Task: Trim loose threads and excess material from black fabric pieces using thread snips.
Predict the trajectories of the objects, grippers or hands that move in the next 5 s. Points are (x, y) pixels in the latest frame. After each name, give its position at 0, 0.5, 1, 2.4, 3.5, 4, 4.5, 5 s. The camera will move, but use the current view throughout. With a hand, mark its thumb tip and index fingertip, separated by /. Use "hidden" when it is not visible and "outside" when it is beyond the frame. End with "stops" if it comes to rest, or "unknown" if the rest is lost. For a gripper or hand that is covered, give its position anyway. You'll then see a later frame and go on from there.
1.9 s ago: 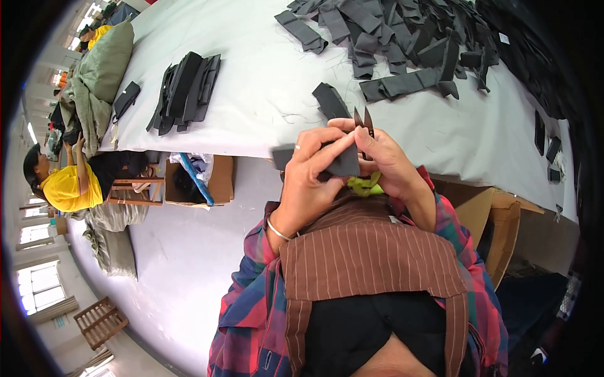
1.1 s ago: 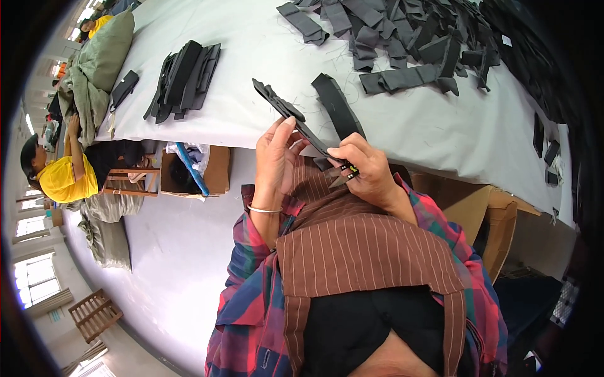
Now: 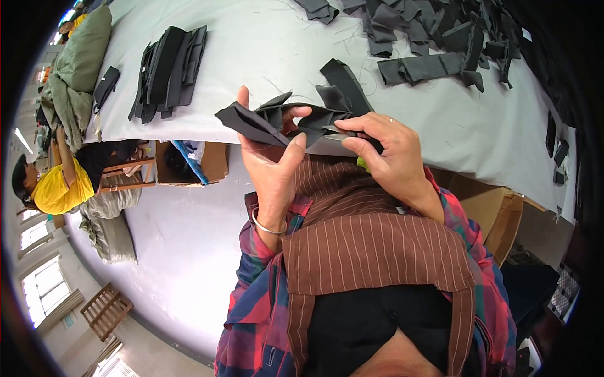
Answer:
black thread snips with neon green ribbon: (347, 134) (332, 131) (328, 127) (351, 110) (363, 95) (365, 105) (365, 108) (373, 116)
black folded fabric strip: (297, 123) (300, 127) (296, 121) (328, 145) (334, 151) (336, 160) (335, 168) (333, 171)
left hand: (303, 137)/(243, 90) (318, 145)/(255, 90) (329, 136)/(267, 80) (330, 131)/(299, 92) (335, 150)/(324, 107) (333, 163)/(334, 118) (335, 152)/(335, 128) (338, 158)/(338, 132)
right hand: (345, 140)/(345, 126) (343, 137)/(336, 124) (344, 130)/(340, 126) (360, 115)/(357, 102) (365, 101)/(365, 88) (367, 111)/(358, 98) (368, 113)/(360, 99) (379, 120)/(372, 107)

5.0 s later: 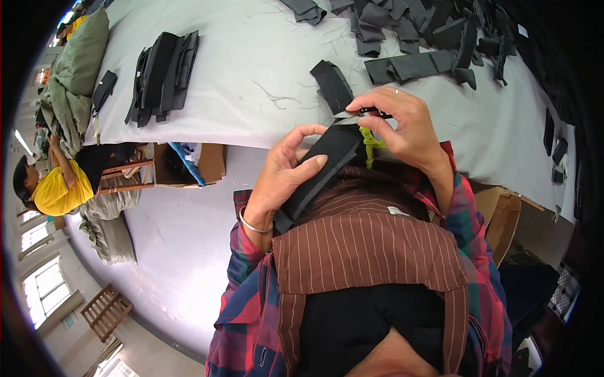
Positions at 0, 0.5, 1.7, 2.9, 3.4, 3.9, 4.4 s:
black thread snips with neon green ribbon: (359, 116) (361, 118) (356, 127) (351, 128) (353, 127) (363, 118) (348, 190)
black folded fabric strip: (320, 172) (320, 175) (319, 177) (315, 170) (317, 169) (318, 168) (333, 160)
left hand: (324, 159)/(326, 133) (325, 160)/(325, 132) (323, 162)/(322, 134) (317, 158)/(324, 136) (316, 158)/(322, 136) (319, 155)/(324, 134) (325, 150)/(310, 140)
right hand: (366, 120)/(358, 107) (365, 121)/(363, 112) (364, 131)/(358, 119) (358, 133)/(359, 123) (360, 132)/(360, 122) (362, 124)/(364, 113) (353, 173)/(343, 168)

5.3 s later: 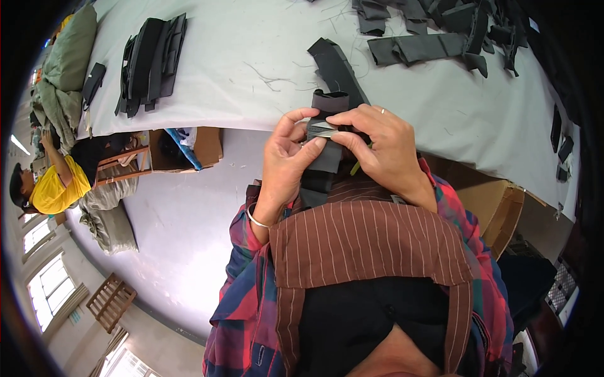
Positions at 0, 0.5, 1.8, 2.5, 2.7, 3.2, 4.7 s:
black thread snips with neon green ribbon: (333, 129) (330, 131) (349, 134) (343, 133) (346, 132) (385, 72) (366, 112)
black folded fabric strip: (325, 151) (327, 154) (313, 147) (314, 148) (313, 147) (348, 136) (321, 140)
left hand: (324, 141)/(316, 112) (326, 142)/(325, 112) (308, 141)/(311, 120) (307, 140)/(312, 120) (304, 138)/(309, 118) (330, 186)/(336, 171) (307, 119)/(313, 133)
right hand: (340, 135)/(338, 122) (337, 133)/(338, 125) (351, 136)/(356, 130) (349, 137)/(351, 127) (348, 137)/(352, 127) (350, 78)/(358, 83) (361, 122)/(365, 104)

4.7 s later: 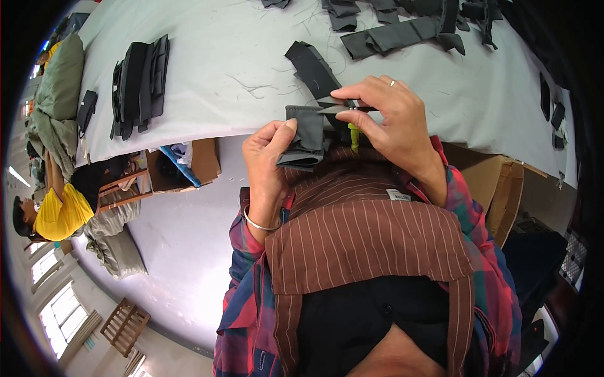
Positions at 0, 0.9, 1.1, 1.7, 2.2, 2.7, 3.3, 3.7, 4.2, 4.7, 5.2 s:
black thread snips with neon green ribbon: (346, 105) (388, 93) (395, 78) (344, 103) (335, 104) (337, 102) (341, 103) (344, 104) (331, 114) (369, 77) (331, 131)
black folded fabric strip: (308, 139) (302, 140) (303, 140) (317, 140) (312, 134) (311, 133) (330, 144) (312, 141) (314, 144) (305, 114) (295, 104)
left hand: (291, 120)/(298, 133) (277, 126)/(295, 123) (282, 124)/(299, 120) (312, 120)/(316, 116) (300, 117)/(307, 113) (297, 115)/(304, 113) (316, 123)/(326, 122) (298, 122)/(312, 119) (301, 123)/(312, 118) (305, 154)/(298, 149) (301, 129)/(284, 131)
right hand: (342, 115)/(344, 96) (362, 96)/(369, 103) (371, 81)/(375, 85) (329, 111)/(331, 105) (333, 114)/(333, 97) (335, 112)/(334, 95) (356, 76)/(337, 55) (348, 112)/(342, 94) (340, 117)/(333, 101) (367, 84)/(363, 74) (338, 136)/(335, 123)

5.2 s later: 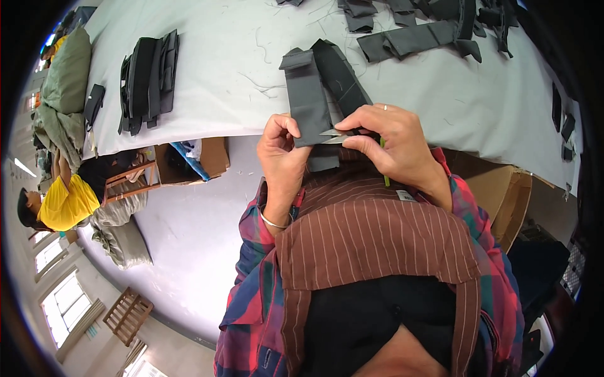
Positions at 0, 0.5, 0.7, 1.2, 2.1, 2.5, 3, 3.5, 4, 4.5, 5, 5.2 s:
black thread snips with neon green ribbon: (344, 136) (336, 137) (344, 108) (335, 137) (349, 103) (351, 108) (324, 120) (344, 77) (361, 79) (431, 55) (397, 97) (396, 93)
black folded fabric strip: (309, 106) (313, 104) (314, 103) (283, 97) (302, 107) (307, 110) (315, 104) (306, 73) (327, 80) (341, 78) (344, 89) (343, 88)
left hand: (314, 131)/(297, 133) (321, 133)/(301, 130) (328, 131)/(309, 123) (283, 113)/(270, 102) (307, 129)/(299, 112) (311, 134)/(304, 120) (316, 139)/(311, 127) (339, 136)/(331, 109) (311, 66)/(299, 50) (353, 69)/(334, 52) (354, 78)/(335, 59) (354, 78)/(337, 59)
right hand: (352, 141)/(349, 127) (349, 136)/(345, 128) (327, 112)/(331, 108) (330, 130)/(326, 126) (343, 110)/(339, 95) (349, 114)/(350, 101) (332, 125)/(334, 111) (319, 88)/(318, 64) (345, 82)/(335, 74) (420, 57)/(415, 44) (395, 103)/(394, 90) (397, 99)/(395, 85)

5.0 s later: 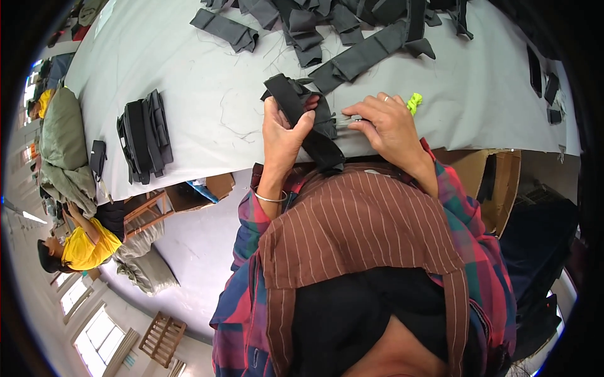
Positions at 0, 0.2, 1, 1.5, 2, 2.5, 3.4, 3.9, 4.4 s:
black thread snips with neon green ribbon: (354, 119) (352, 115) (349, 84) (342, 118) (337, 117) hidden hidden hidden (352, 107)
black folded fabric strip: (307, 123) (305, 123) (304, 121) (304, 121) (304, 123) (304, 124) (301, 123) (302, 124) (274, 129)
left hand: (312, 112)/(295, 96) (312, 113)/(296, 97) (310, 112)/(296, 96) (311, 112)/(298, 95) (308, 119)/(295, 99) (307, 121)/(295, 100) (309, 120)/(295, 101) (308, 122)/(295, 100) (257, 138)/(250, 107)
right hand: (353, 124)/(350, 113) (354, 120)/(350, 109) (339, 90)/(342, 77) (347, 122)/(347, 113) (347, 120)/(345, 111) (331, 126)/(331, 120) (332, 124)/(327, 120) (329, 122)/(327, 118) (352, 109)/(343, 101)

